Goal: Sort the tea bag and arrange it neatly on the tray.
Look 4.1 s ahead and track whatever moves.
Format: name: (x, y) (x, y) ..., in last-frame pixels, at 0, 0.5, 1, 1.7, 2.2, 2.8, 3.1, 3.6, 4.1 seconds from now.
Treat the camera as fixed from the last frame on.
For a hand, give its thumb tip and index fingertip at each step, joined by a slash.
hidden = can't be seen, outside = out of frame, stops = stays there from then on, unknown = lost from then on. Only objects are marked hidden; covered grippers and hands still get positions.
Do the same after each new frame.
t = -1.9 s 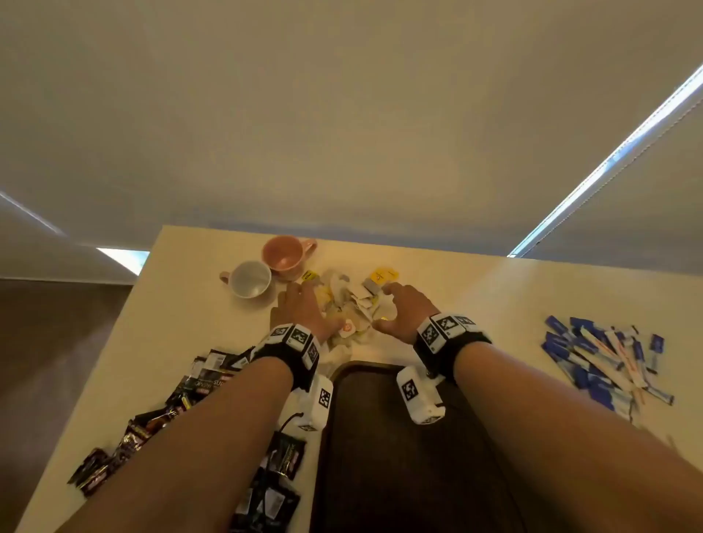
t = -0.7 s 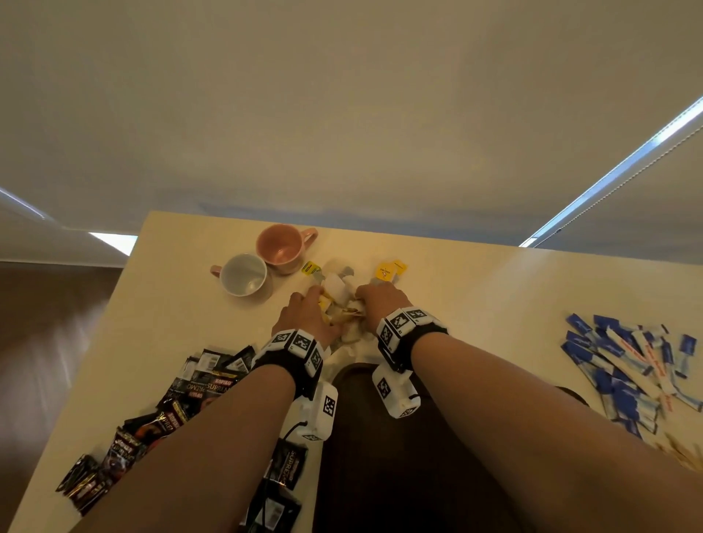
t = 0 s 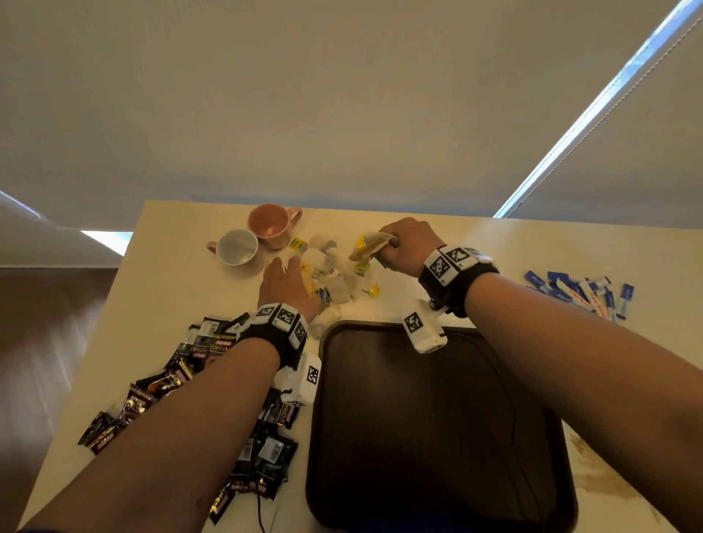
bunch of tea bags: (370, 247) (381, 303) (396, 307) (383, 301) (369, 300) (363, 302) (361, 304) (328, 278) (336, 290)
plain white tea bag: hidden hidden hidden (413, 320) (413, 313) (428, 278) (438, 269) (463, 299) (436, 325)
tea bag with green-yellow tag: hidden (404, 382) (412, 372) (386, 422) stops
left hand: (317, 294)/(296, 257) (410, 330)/(407, 298) (404, 312)/(410, 303) (390, 302)/(393, 293) (386, 293)/(385, 290) (376, 308)/(366, 298) (379, 315)/(374, 300) (337, 272)/(339, 273) (360, 286)/(352, 284)
right hand: (378, 250)/(387, 262) (393, 310)/(388, 316) (397, 311)/(403, 296) (406, 304)/(408, 297) (415, 295)/(414, 294) (433, 260)/(427, 261) (440, 252)/(438, 251) (454, 274)/(448, 286) (438, 307)/(435, 308)

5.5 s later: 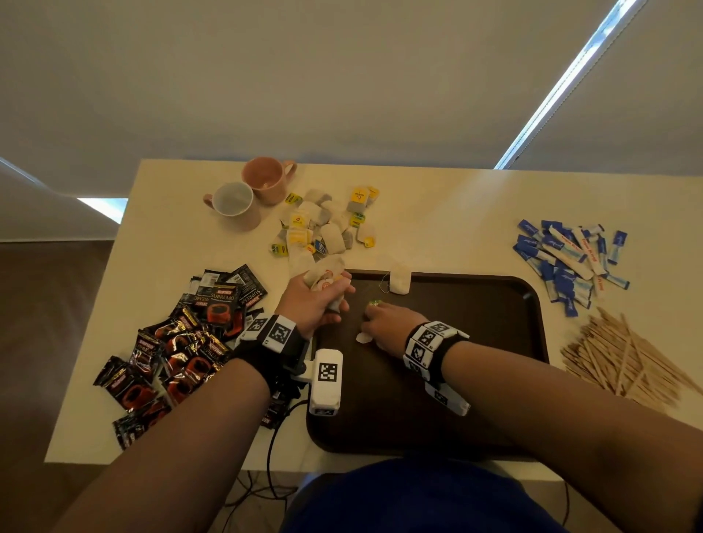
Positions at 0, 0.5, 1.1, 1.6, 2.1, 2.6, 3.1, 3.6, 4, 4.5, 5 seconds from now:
bunch of tea bags: (325, 279) (342, 250) (347, 240) (343, 226) (352, 227) (348, 228) (343, 201) (351, 189) (347, 189) (348, 229) (351, 229)
tea bag with green-yellow tag: (365, 336) (381, 266) (385, 263) (380, 251) (379, 263) (388, 245) (382, 231) (391, 217) (388, 218) (388, 254) (388, 256)
left hand: (347, 279)/(348, 274) (363, 259)/(367, 255) (369, 248)/(364, 258) (368, 230)/(362, 245) (373, 237)/(364, 250) (380, 235)/(379, 231) (365, 209)/(361, 226) (373, 198)/(368, 214) (374, 198)/(371, 212) (372, 235)/(369, 241) (374, 235)/(370, 245)
right hand: (374, 338)/(362, 329) (384, 274)/(385, 275) (402, 239)/(401, 243) (380, 253)/(381, 263) (384, 242)/(390, 251) (390, 224)/(386, 250) (385, 247)/(380, 260) (374, 301)/(360, 290) (377, 300)/(371, 295) (396, 212)/(394, 209) (399, 217)/(393, 217)

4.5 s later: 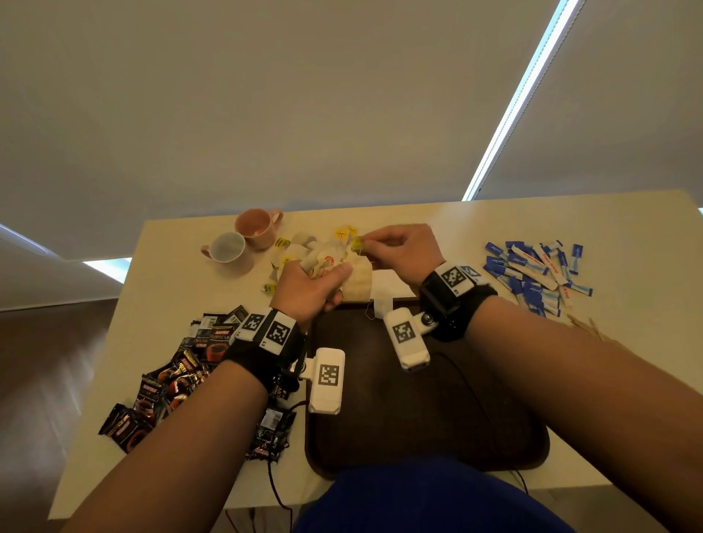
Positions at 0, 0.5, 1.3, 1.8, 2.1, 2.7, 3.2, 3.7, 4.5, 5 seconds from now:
bunch of tea bags: (325, 262) (328, 262) (327, 265) (329, 264) (326, 263) (318, 259) (322, 265) (302, 269) (299, 269) (298, 272)
tea bag with green-yellow tag: (357, 278) (357, 279) (358, 284) (359, 283) (358, 280) (355, 272) (356, 283) (344, 284) (325, 312) (328, 314)
left hand: (347, 265)/(344, 270) (348, 265)/(346, 273) (351, 268)/(348, 273) (351, 269)/(348, 271) (350, 265)/(347, 271) (341, 258)/(346, 258) (349, 271)/(345, 271) (329, 272)/(323, 276) (316, 276)/(317, 283) (313, 280)/(318, 278)
right hand: (365, 244)/(363, 242) (366, 248)/(361, 248) (364, 265)/(366, 266) (362, 256)/(359, 253) (358, 266)/(364, 259) (363, 263)/(364, 265) (351, 259)/(353, 259) (347, 270)/(347, 269) (327, 303)/(328, 302) (339, 300)/(336, 298)

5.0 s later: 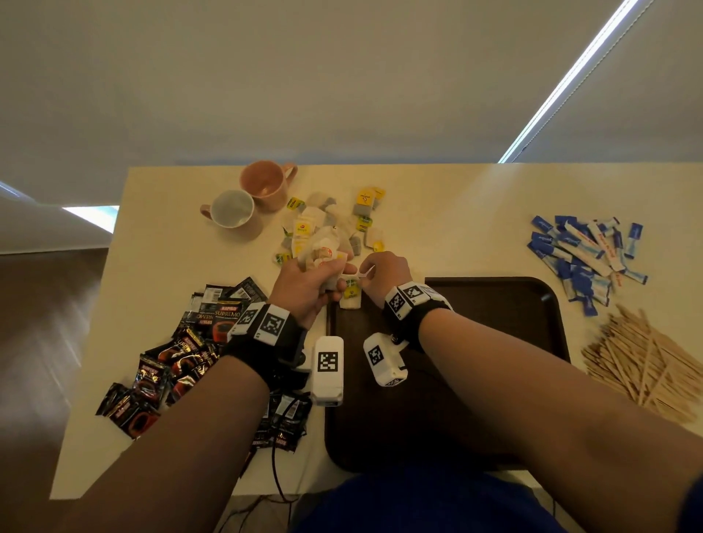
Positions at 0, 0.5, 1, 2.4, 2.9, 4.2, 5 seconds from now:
bunch of tea bags: (323, 249) (354, 280) (371, 292) (365, 278) (367, 280) (332, 275) (299, 272)
white tea bag with string: hidden hidden (391, 251) (414, 286) (413, 296) stops
tea bag with yellow tag: hidden hidden hidden hidden (391, 274) (375, 265) (350, 306)
tea bag with yellow tag: hidden hidden hidden hidden hidden (351, 264) (320, 262)
left hand: (341, 260)/(348, 257) (371, 276)/(380, 274) (378, 281)/(388, 283) (371, 266)/(377, 266) (359, 250)/(391, 262) (350, 264)/(356, 257) (317, 262)/(326, 257)
right hand: (363, 277)/(360, 275) (364, 253)/(367, 257) (397, 240)/(394, 244) (419, 265)/(422, 259) (392, 253)/(394, 251) (381, 244)/(383, 249) (355, 294)/(356, 296)

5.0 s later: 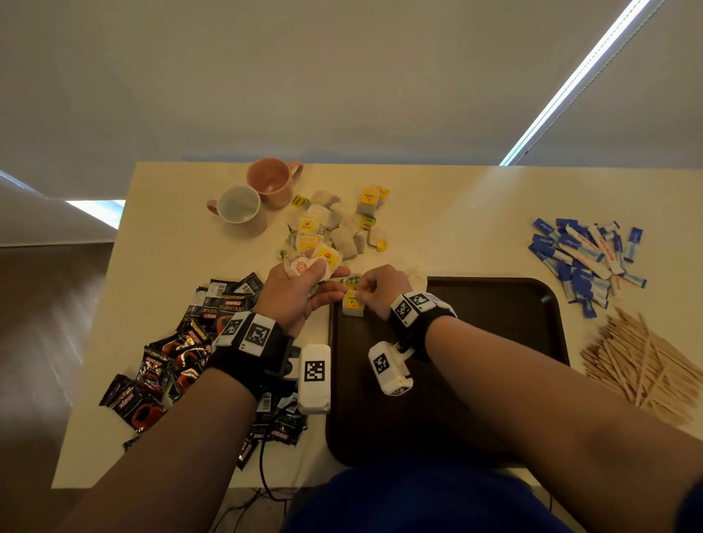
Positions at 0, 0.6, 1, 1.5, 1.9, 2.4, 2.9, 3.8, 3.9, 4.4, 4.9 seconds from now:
bunch of tea bags: (304, 267) (315, 268) (314, 270) (324, 271) (313, 271) (317, 271) (324, 274) (374, 286) (383, 288) (401, 291) (400, 292)
tea bag with yellow tag: (354, 302) (379, 288) (376, 289) (376, 289) hidden hidden hidden hidden hidden hidden hidden
tea bag with yellow tag: (326, 258) (338, 259) (337, 261) (345, 263) (376, 295) stops
left hand: (323, 258)/(332, 254) (334, 260)/(341, 256) (333, 262)/(339, 258) (344, 263)/(351, 256) (326, 263)/(335, 261) (331, 263)/(341, 262) (339, 269)/(348, 266) (387, 285)/(401, 290) (394, 286)/(409, 288) (399, 288)/(402, 276) (393, 284)/(396, 273)
right hand: (358, 291)/(359, 293) (385, 279)/(380, 277) (388, 262)/(385, 261) (353, 261)/(353, 256) (377, 286)/(378, 284) (387, 283)/(384, 278) (362, 258)/(362, 263) (415, 286)/(421, 280) (425, 286)/(428, 279) (422, 293)/(420, 288) (419, 296)/(417, 292)

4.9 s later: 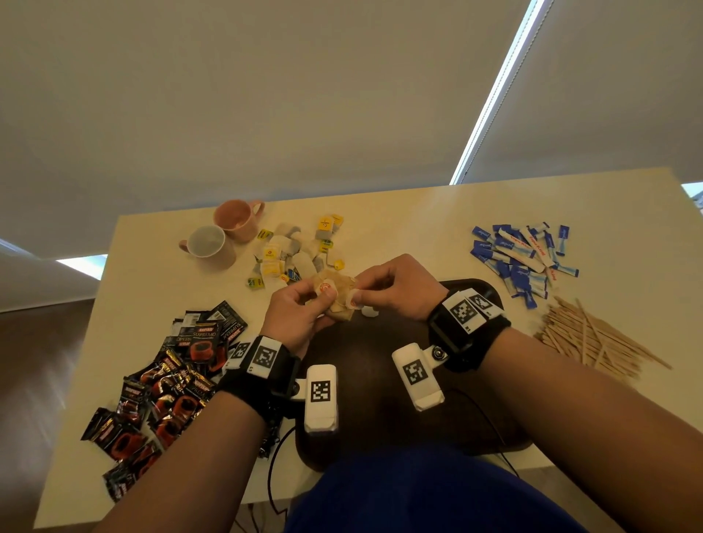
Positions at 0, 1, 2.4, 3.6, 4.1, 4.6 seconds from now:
bunch of tea bags: (338, 295) (344, 294) (350, 249) (352, 273) (349, 261) (351, 268)
left hand: (332, 289)/(336, 280) (345, 298)/(347, 293) (341, 246)/(341, 243) (349, 277)/(350, 271) (361, 261)/(362, 258) (348, 256)/(350, 253)
right hand: (353, 295)/(352, 293) (360, 295)/(360, 294) (369, 316)/(364, 314) (365, 267)/(368, 259) (366, 263)/(369, 253) (360, 256)/(365, 250)

